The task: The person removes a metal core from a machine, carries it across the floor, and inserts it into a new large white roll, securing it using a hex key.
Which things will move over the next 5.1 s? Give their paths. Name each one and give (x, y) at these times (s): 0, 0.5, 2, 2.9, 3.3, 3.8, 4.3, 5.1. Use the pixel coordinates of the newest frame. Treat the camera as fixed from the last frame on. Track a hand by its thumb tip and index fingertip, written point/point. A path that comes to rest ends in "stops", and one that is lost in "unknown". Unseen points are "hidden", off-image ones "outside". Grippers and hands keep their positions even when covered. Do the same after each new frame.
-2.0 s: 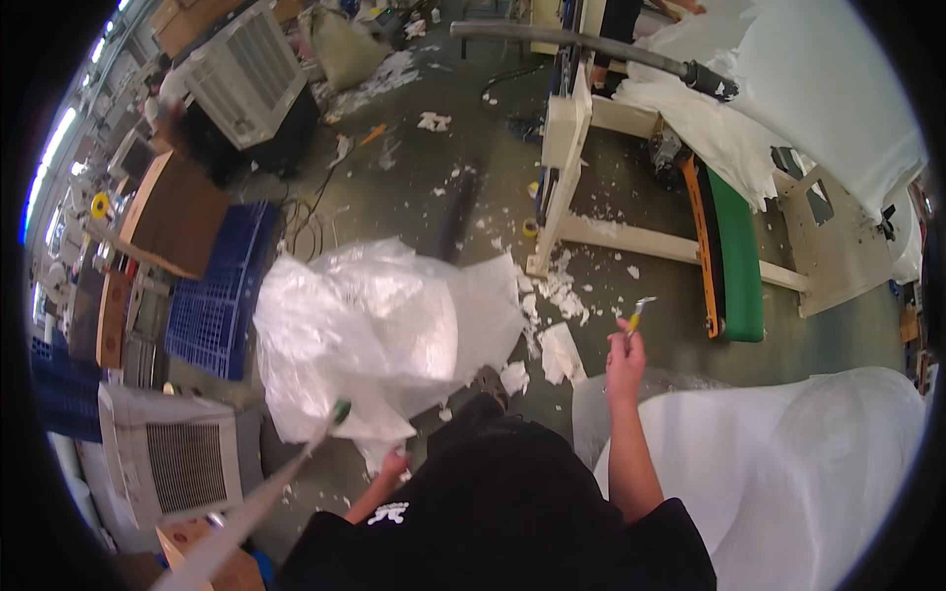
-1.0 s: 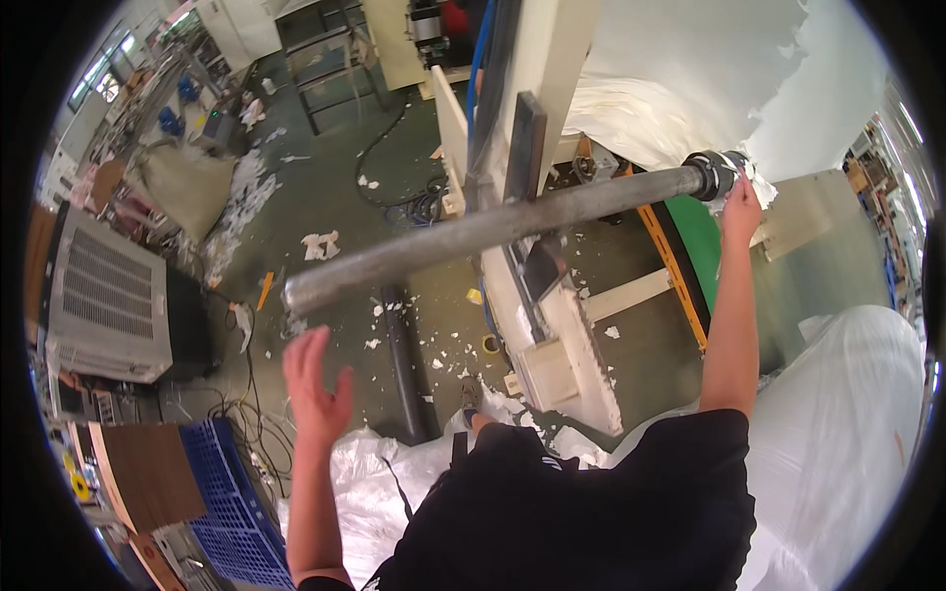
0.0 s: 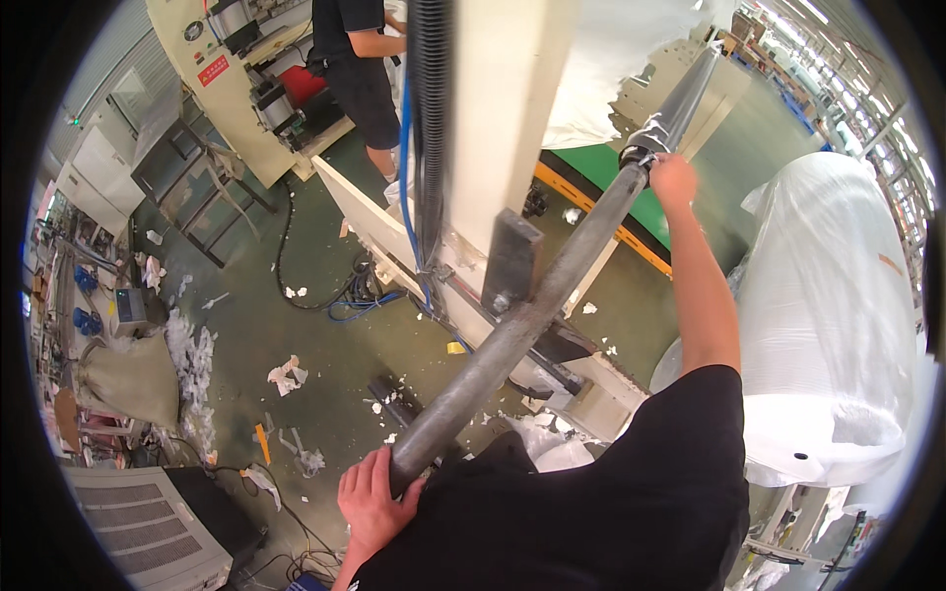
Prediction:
hex key with yellow band: (655, 161) (668, 151) (655, 152) (597, 109) (607, 97) (615, 357) (594, 388) (610, 402)
long steel shaft: (529, 321) (529, 321) (550, 300) (549, 300) (547, 298) (531, 319) (531, 329) (557, 284)
left hand: (418, 481)/(385, 451) (418, 488)/(400, 459) (415, 480)/(387, 454) (397, 489)/(371, 465) (409, 486)/(382, 464) (407, 482)/(381, 447) (416, 484)/(394, 441) (396, 476)/(377, 454)
right hand: (657, 161)/(659, 156) (668, 154)/(666, 145) (655, 155)/(651, 156) (606, 115)/(605, 108) (624, 103)/(617, 97) (652, 358)/(641, 343) (604, 411)/(598, 401) (648, 135)/(651, 148)

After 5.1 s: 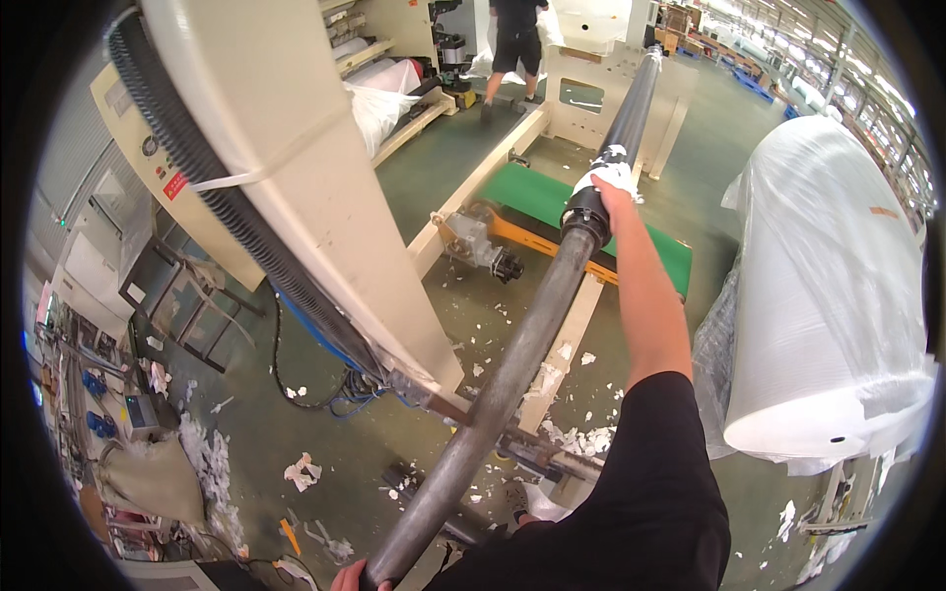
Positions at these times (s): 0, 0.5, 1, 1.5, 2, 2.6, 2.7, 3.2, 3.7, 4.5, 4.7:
long steel shaft: (506, 387) (470, 443) (436, 498) (492, 575) outside stops
dark grey core tube: (633, 115) (622, 142) (599, 198) (647, 199) (626, 420) (641, 361) (647, 356) (667, 372) (688, 373) (661, 392) (651, 424)
black and steel chuck collar: (587, 219) (563, 277) (522, 352) (588, 361) outside (513, 579) (509, 582) (496, 590) outside outside outside
left hand: (384, 578)/(364, 561) (389, 586)/(366, 566) outside/(368, 577) outside outside outside outside/(427, 576) (461, 566)/(489, 561) (450, 583)/(469, 552) outside/(477, 564) outside/(489, 585)
right hand: (596, 175)/(604, 187) (587, 225)/(577, 237) (560, 289)/(537, 294) (631, 288)/(584, 291) (588, 581)/(577, 556) (573, 519)/(548, 497) (576, 517)/(543, 500) (557, 519)/(529, 504) (567, 517)/(523, 507) (603, 499)/(555, 494) (606, 532)/(556, 522)

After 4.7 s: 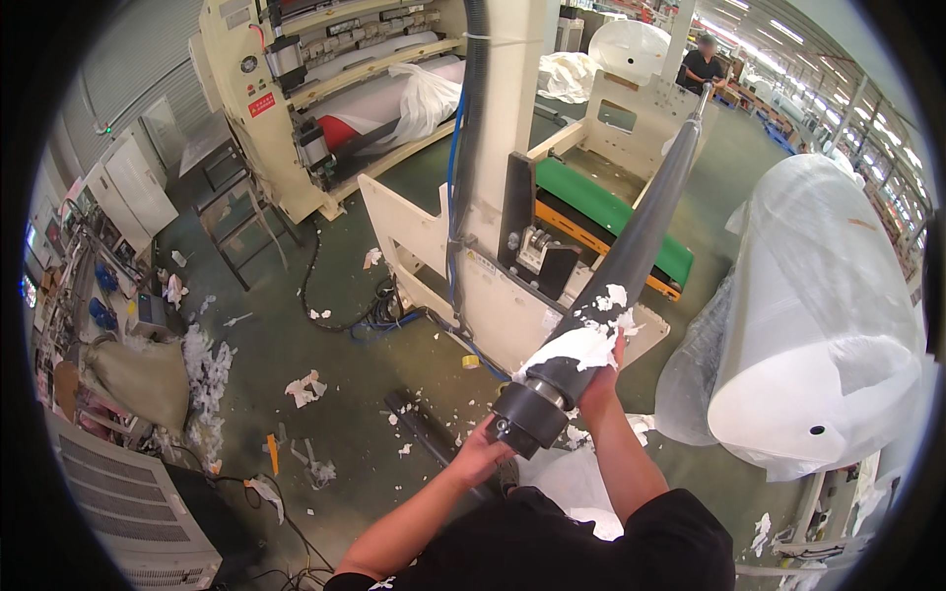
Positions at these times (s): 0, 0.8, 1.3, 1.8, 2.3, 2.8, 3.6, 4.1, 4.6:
hex key with yellow band: (617, 331) (617, 331) (617, 331) (617, 331) (617, 331) (617, 331) (617, 331) (560, 401) (502, 492)
dark grey core tube: (646, 229) (449, 441) (475, 362) (475, 370) (440, 477) (558, 475) stops
black and steel chuck collar: (529, 415) (312, 548) (281, 475) (250, 413) (229, 378) (239, 400) (240, 424) (288, 392) (340, 358)
left hand: (511, 444)/(512, 415) (290, 530)/(317, 526) (269, 461)/(290, 458) (250, 405)/(267, 406) (216, 364)/(225, 370) (232, 396)/(236, 400) (236, 421)/(237, 414) (264, 409)/(267, 401) (338, 351)/(348, 335)
right hand: (622, 329)/(584, 317) (377, 531)/(330, 502) (411, 427)/(384, 407) (426, 400)/(415, 376) (389, 482)/(409, 493) (368, 528)/(371, 528) (581, 350)/(601, 332) (550, 414)/(554, 418) (341, 573)/(349, 578)

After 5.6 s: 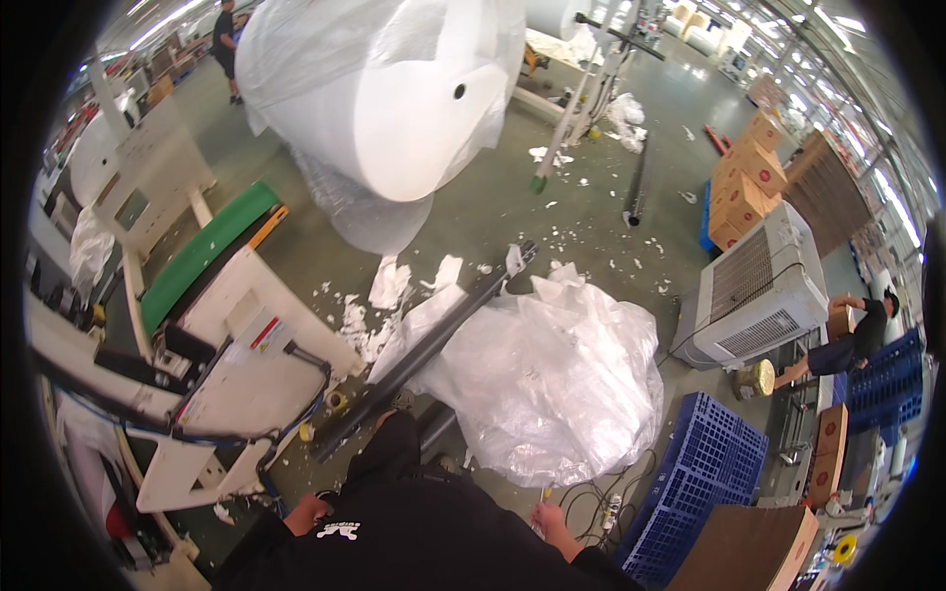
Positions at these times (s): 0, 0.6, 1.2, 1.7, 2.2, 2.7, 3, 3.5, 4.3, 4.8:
hex key with yellow band: (544, 495) (529, 424) (561, 397) (538, 318) (559, 286) (557, 222) (545, 121) (662, 184) (622, 146) (596, 125)
black and steel chuck collar: (324, 504) (354, 394) (355, 408) (344, 418) (344, 333) (390, 276) (431, 247) (503, 172) (616, 161) (619, 137)
beige lifting strap with green tip: (573, 103) (573, 103) (573, 103) (573, 103) (573, 103) (573, 103) (617, 71) (714, 151) (659, 135) (614, 124)
left hand: (330, 507)/(326, 501) (349, 386)/(341, 379) (345, 391)/(335, 388) (339, 410)/(329, 402) (346, 319)/(336, 309) (404, 250)/(389, 246) (441, 220)/(427, 217) (509, 143)/(504, 142) (615, 130)/(604, 127) (619, 121)/(601, 112)
right hand: (537, 503)/(535, 505) (519, 435)/(518, 447) (549, 407)/(551, 411) (531, 331)/(526, 335) (556, 300)/(549, 301) (554, 238)/(553, 234) (553, 135)/(554, 130) (670, 176)/(667, 179) (628, 152)/(619, 152) (606, 118)/(598, 128)

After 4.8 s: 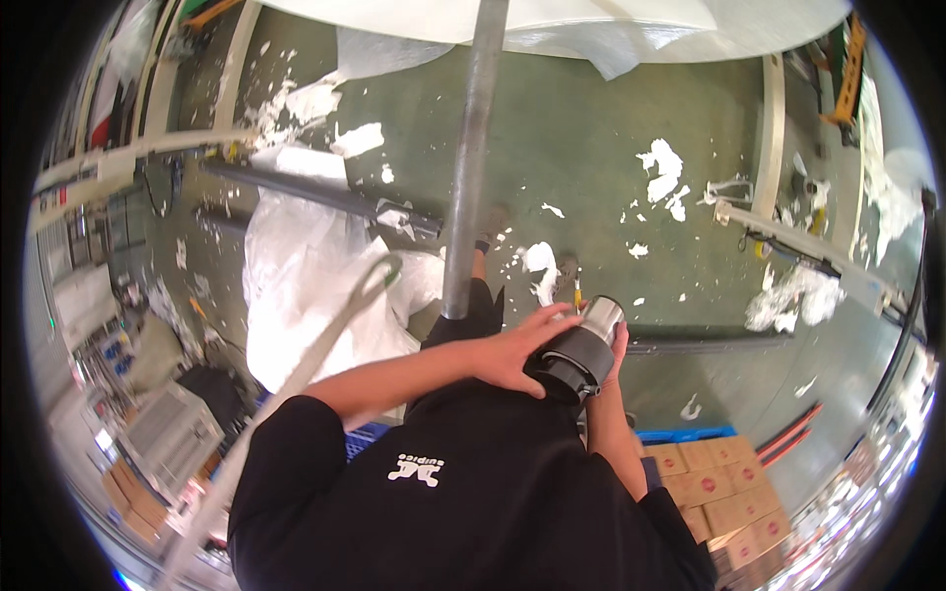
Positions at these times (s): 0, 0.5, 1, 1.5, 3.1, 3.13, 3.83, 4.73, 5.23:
hex key with yellow band: (578, 297) (592, 285) (500, 351) (408, 306) (565, 48) (555, 45) outside outside outside
long steel shaft: (471, 155) (471, 155) (471, 155) (471, 155) (467, 50) (470, 65) (482, 79) (438, 88) (459, 44)
black and steel chuck collar: (578, 356) (590, 325) (477, 355) (508, 261) (520, 26) (520, 26) outside outside outside
left hand: (543, 380)/(581, 318) (521, 346)/(537, 327) (438, 376)/(461, 351) (452, 297)/(462, 277) (507, 180)/(470, 168) (505, 200)/(473, 188) (495, 233)/(477, 229) (533, 6)/(515, 11) outside/(515, 3)
right hand: (627, 319)/(586, 300) (625, 287)/(584, 292) (461, 334)/(469, 324) (433, 337)/(420, 323) (580, 48)/(578, 59) (560, 37)/(554, 51) outside outside outside

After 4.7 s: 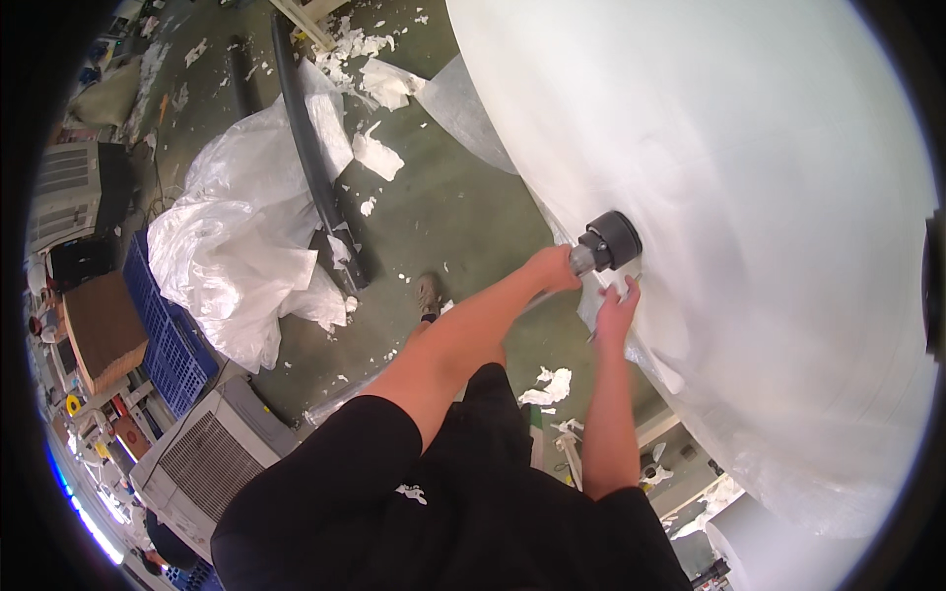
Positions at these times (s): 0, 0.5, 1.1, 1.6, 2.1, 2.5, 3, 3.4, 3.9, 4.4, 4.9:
hex key with yellow band: (606, 307) (627, 337) (639, 310) (639, 311) (637, 315) (649, 303) (652, 300) (657, 304) (656, 307) (655, 306) (622, 271)
long steel shaft: (429, 349) (463, 343) (446, 340) (449, 334) (442, 338) (445, 332) stops
left hand: (579, 283)/(567, 262) (597, 261)/(576, 254) (594, 259)/(570, 253) (599, 262)/(571, 256) (602, 265)/(572, 253) (601, 265)/(571, 252) (600, 266)/(573, 251) (601, 266)/(573, 251) (601, 266)/(572, 249) (600, 265)/(572, 247) (598, 275)/(572, 249)
right hand: (617, 279)/(627, 273) (619, 325)/(615, 326) (664, 325)/(641, 335) (667, 331)/(644, 344) (657, 333)/(639, 347) (677, 308)/(656, 306) (678, 305)/(660, 307) (703, 317)/(696, 302) (681, 329)/(681, 332) (686, 333)/(674, 317) (625, 275)/(622, 269)

